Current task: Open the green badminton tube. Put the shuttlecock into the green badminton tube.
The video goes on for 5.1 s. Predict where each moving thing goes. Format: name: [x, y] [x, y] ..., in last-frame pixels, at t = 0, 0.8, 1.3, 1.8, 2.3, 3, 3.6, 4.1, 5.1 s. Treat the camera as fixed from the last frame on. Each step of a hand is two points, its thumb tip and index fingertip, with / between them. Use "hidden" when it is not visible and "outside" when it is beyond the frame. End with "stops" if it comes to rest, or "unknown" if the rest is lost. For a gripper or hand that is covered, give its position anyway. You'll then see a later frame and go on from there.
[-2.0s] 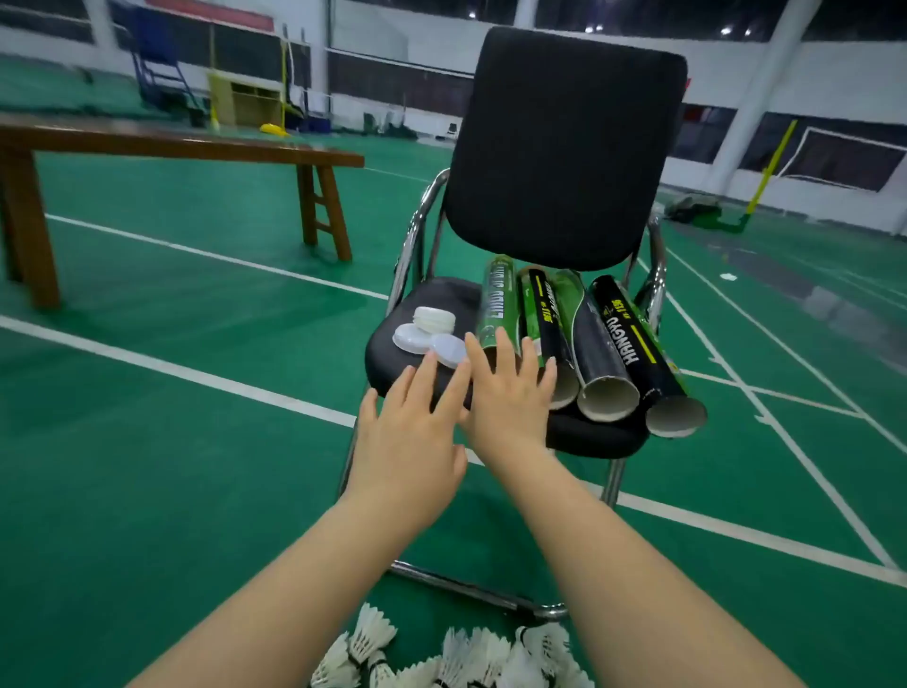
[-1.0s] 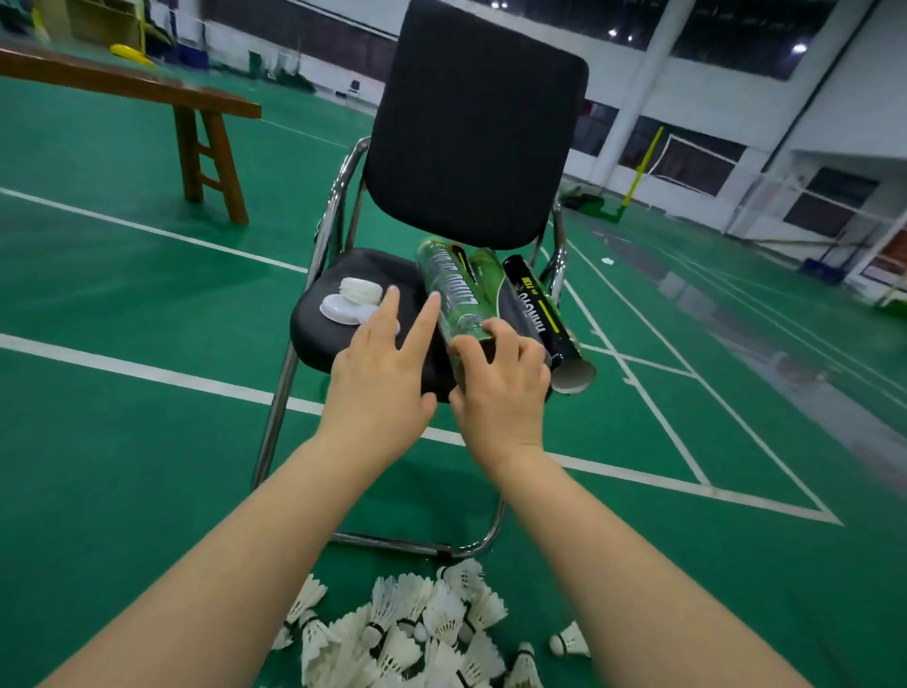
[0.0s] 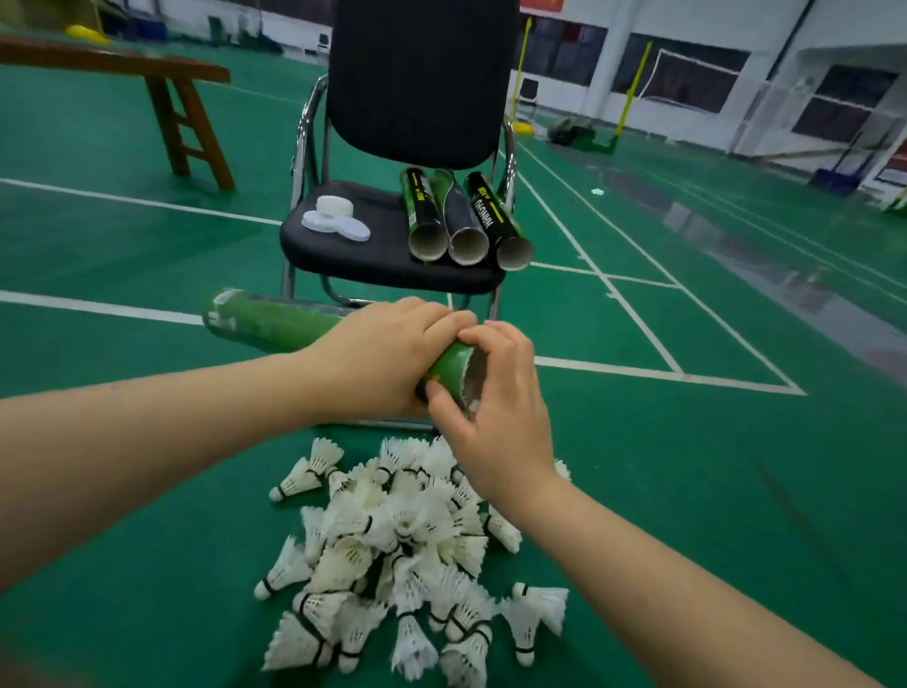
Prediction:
green badminton tube: [340, 342] [290, 473] [270, 476] [284, 478] [289, 486] [263, 499] [243, 498] [256, 496] [251, 500]
white feather shuttlecock: hidden hidden [408, 510] [428, 444] hidden hidden hidden hidden hidden
white feather shuttlecock: hidden hidden hidden hidden hidden hidden [390, 479] [401, 444] hidden
left hand: [442, 397]/[468, 327] [375, 500]/[388, 449] [350, 495]/[359, 440] [355, 493]/[361, 437] [369, 504]/[384, 447] [350, 492]/[349, 431] [332, 486]/[330, 426] [345, 484]/[342, 426] [345, 492]/[345, 435]
right hand: [432, 385]/[459, 335] [367, 483]/[384, 448] [392, 532]/[396, 519] [446, 441]/[439, 463] [349, 512]/[344, 512] [367, 536]/[361, 494] [358, 496]/[362, 502] [421, 424]/[414, 437] [390, 446]/[381, 451]

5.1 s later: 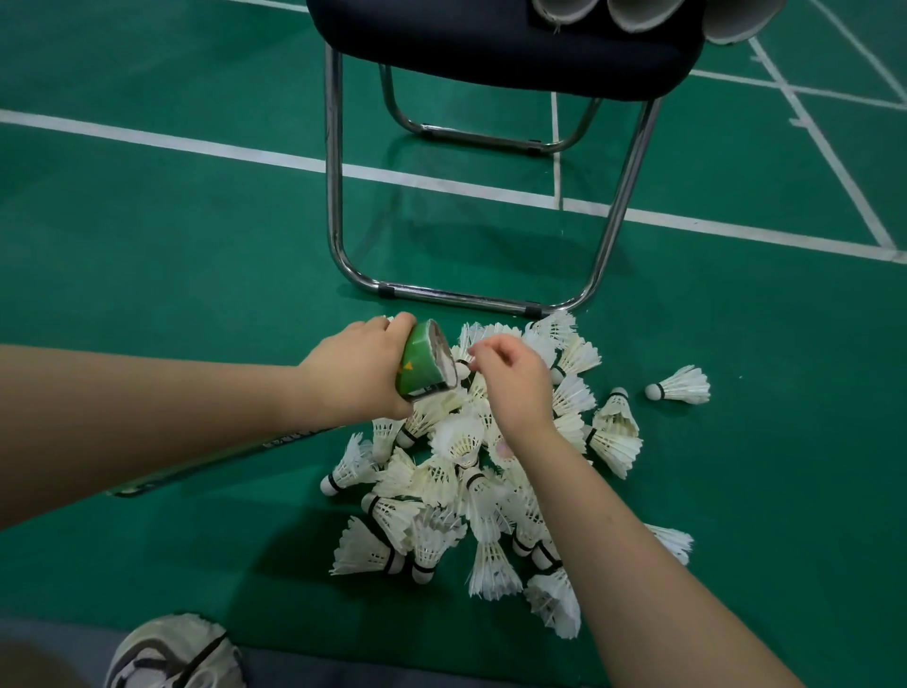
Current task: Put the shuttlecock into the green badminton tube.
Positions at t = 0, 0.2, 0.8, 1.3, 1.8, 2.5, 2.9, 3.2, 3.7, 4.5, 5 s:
green badminton tube: [286, 418] [286, 418] [291, 432] [303, 433] [312, 420] [307, 433] [304, 436] [301, 434] [292, 434] [303, 396] [300, 393]
white feather shuttlecock: [458, 438] [454, 442] [516, 362] hidden hidden hidden hidden hidden hidden hidden hidden
white feather shuttlecock: hidden hidden hidden hidden hidden [532, 424] [540, 413] [507, 376] [464, 368] hidden hidden
white feather shuttlecock: hidden hidden hidden hidden hidden hidden [484, 426] [484, 426] [484, 426] [484, 426] [510, 437]
left hand: [415, 406]/[414, 326] [402, 413]/[405, 335] [411, 431]/[415, 344] [441, 435]/[445, 347] [445, 429]/[456, 345] [423, 440]/[435, 353] [420, 441]/[431, 354] [422, 439]/[432, 354] [430, 430]/[436, 347] [423, 403]/[436, 339] [413, 402]/[425, 338]
right hand: [477, 348]/[464, 354] [448, 440]/[436, 422] [546, 349]/[533, 361] [433, 437]/[429, 435] [457, 354]/[453, 373] [502, 469]/[491, 414] [563, 422]/[567, 383] [536, 357]/[533, 339] [451, 398]/[441, 400] [502, 402]/[484, 382] [512, 452]/[498, 442]

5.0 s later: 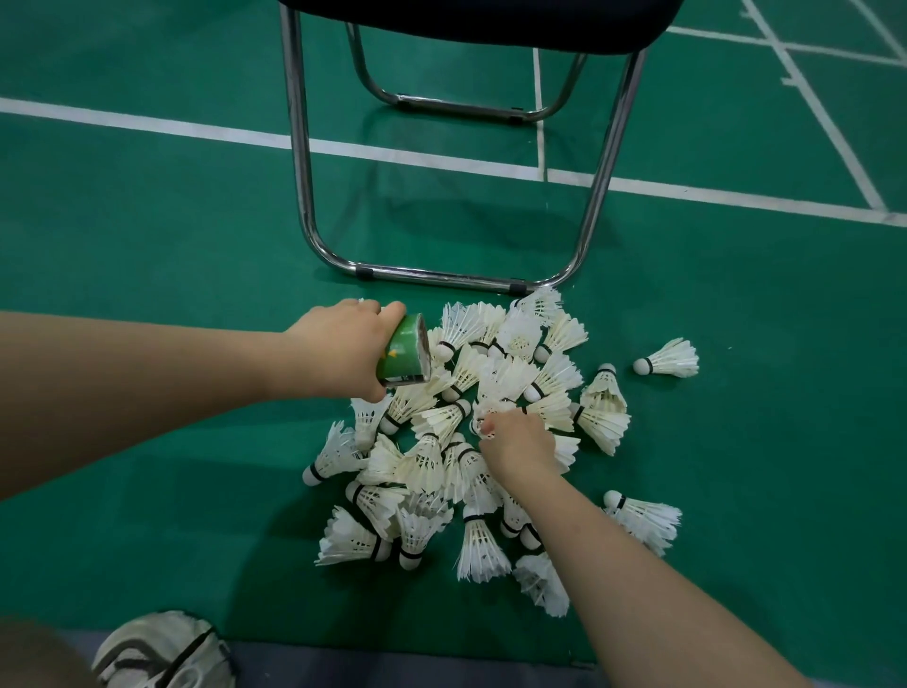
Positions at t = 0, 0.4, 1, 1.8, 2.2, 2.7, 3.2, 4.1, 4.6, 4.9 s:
green badminton tube: [266, 383] [271, 382] [280, 391] [290, 374] [294, 370] [296, 363] [284, 394] [300, 437] [365, 422] [407, 452]
white feather shuttlecock: [492, 418] [495, 358] hidden hidden hidden hidden hidden hidden hidden hidden
white feather shuttlecock: hidden hidden hidden [498, 374] [510, 374] [501, 290] [457, 315] hidden hidden hidden
left hand: [387, 388]/[397, 321] [390, 386]/[399, 319] [414, 401]/[426, 333] [422, 377]/[429, 314] [421, 372]/[428, 310] [422, 365]/[425, 306] [428, 377]/[425, 306] [455, 434]/[463, 345] [527, 435]/[533, 341] [556, 459]/[562, 382]
right hand: [494, 434]/[481, 424] [531, 353]/[516, 367] [444, 375]/[426, 373] [517, 315]/[502, 318] [495, 398]/[495, 377] [530, 291]/[522, 301] [469, 297]/[447, 339] [574, 344]/[544, 372] [635, 506]/[620, 488] [639, 549]/[617, 526]

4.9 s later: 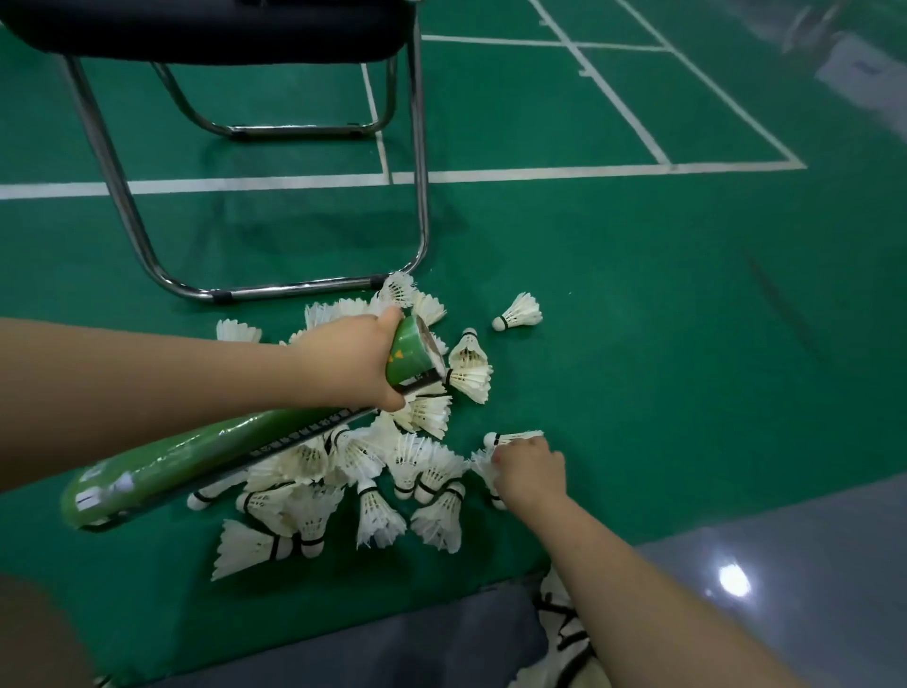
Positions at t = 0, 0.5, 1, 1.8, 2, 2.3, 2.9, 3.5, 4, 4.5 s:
green badminton tube: [258, 428] [248, 432] [251, 436] [285, 412] [278, 415] [278, 417] [249, 415] [293, 416] [369, 357] [369, 348]
white feather shuttlecock: [488, 470] [472, 333] [421, 321] hidden hidden hidden hidden hidden hidden hidden
white feather shuttlecock: [513, 440] [513, 440] [513, 440] [513, 440] [513, 440] [514, 444] [442, 315] hidden hidden hidden
left hand: [400, 401]/[395, 336] [397, 413]/[395, 341] [404, 395]/[391, 324] [422, 395]/[420, 317] [417, 401]/[415, 326] [413, 406]/[411, 335] [395, 392]/[388, 323] [425, 413]/[427, 340] [486, 336]/[477, 286] [460, 331]/[444, 289]
right hand: [513, 468]/[497, 457] [499, 315]/[494, 336] [424, 303]/[405, 352] [532, 329]/[512, 351] [530, 422]/[522, 425] [523, 427]/[516, 433] [461, 306]/[449, 304] [417, 431]/[406, 419] [531, 324]/[516, 297] [489, 371]/[496, 374]

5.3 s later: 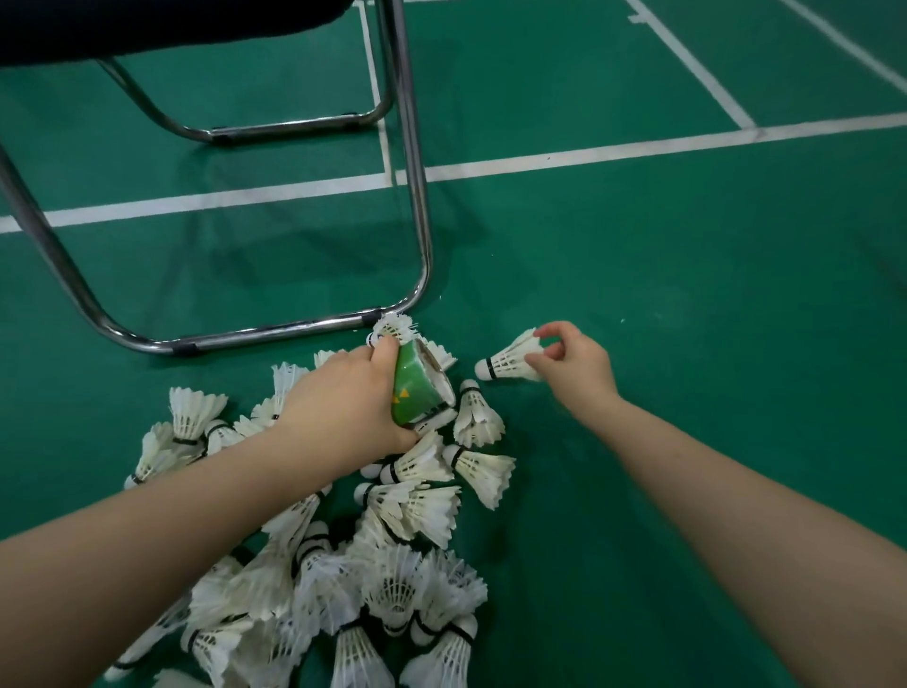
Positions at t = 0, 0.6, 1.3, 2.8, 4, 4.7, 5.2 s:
green badminton tube: [291, 475] [263, 473] [224, 477] [192, 480] [121, 534] [138, 504] [151, 513]
white feather shuttlecock: [512, 360] [512, 384] [416, 415] [399, 427] [399, 427] [399, 427] hidden
white feather shuttlecock: hidden hidden [423, 363] [323, 310] hidden hidden hidden
white feather shuttlecock: hidden hidden hidden hidden [339, 383] [347, 362] [289, 344]
left hand: [422, 421]/[398, 343] [399, 413]/[371, 330] [351, 391]/[310, 325] [323, 394]/[281, 334] [273, 426]/[215, 337] [281, 402]/[226, 321] [302, 413]/[250, 335]
right hand: [530, 347]/[533, 332] [504, 410]/[505, 417] [424, 400]/[442, 326] [334, 315]/[345, 292] [317, 377]/[313, 349] [343, 374]/[338, 328] [263, 342]/[276, 295]

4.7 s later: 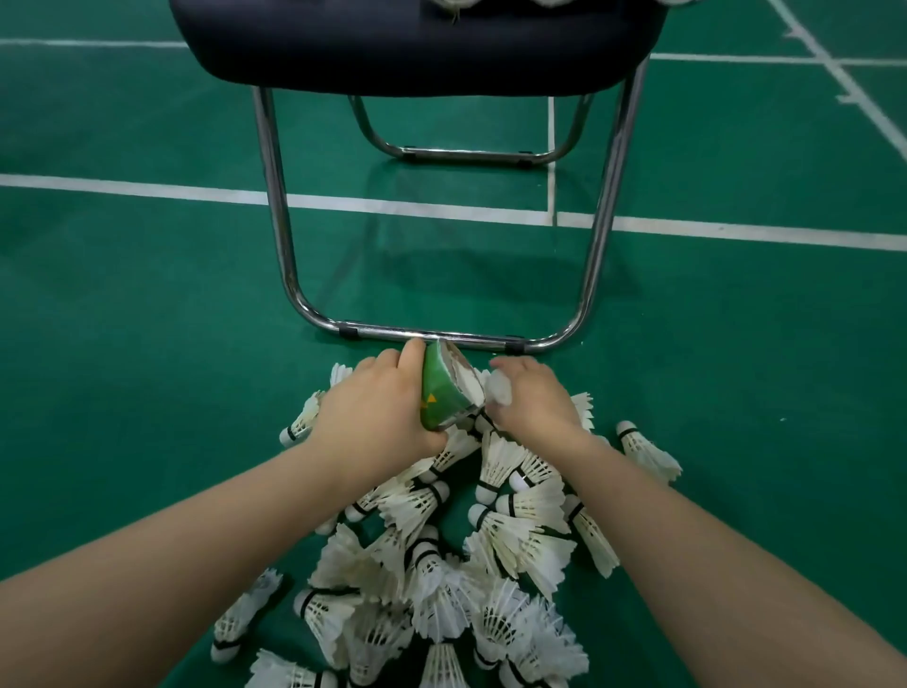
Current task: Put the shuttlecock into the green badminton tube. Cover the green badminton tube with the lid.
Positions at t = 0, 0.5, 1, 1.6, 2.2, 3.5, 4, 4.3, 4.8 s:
green badminton tube: [326, 468] [341, 481] [343, 474] [111, 324] [150, 204] [161, 185] outside outside outside
white feather shuttlecock: [493, 387] [491, 367] [487, 362] hidden hidden hidden hidden hidden hidden
left hand: [455, 414]/[426, 329] [476, 431]/[450, 348] [479, 412]/[452, 315] [285, 189]/[230, 96] [206, 32]/outside [235, 48]/outside outside outside outside
right hand: [489, 398]/[492, 353] [475, 362]/[485, 320] [437, 430]/[448, 427] [103, 118]/[237, 172] outside outside outside unknown

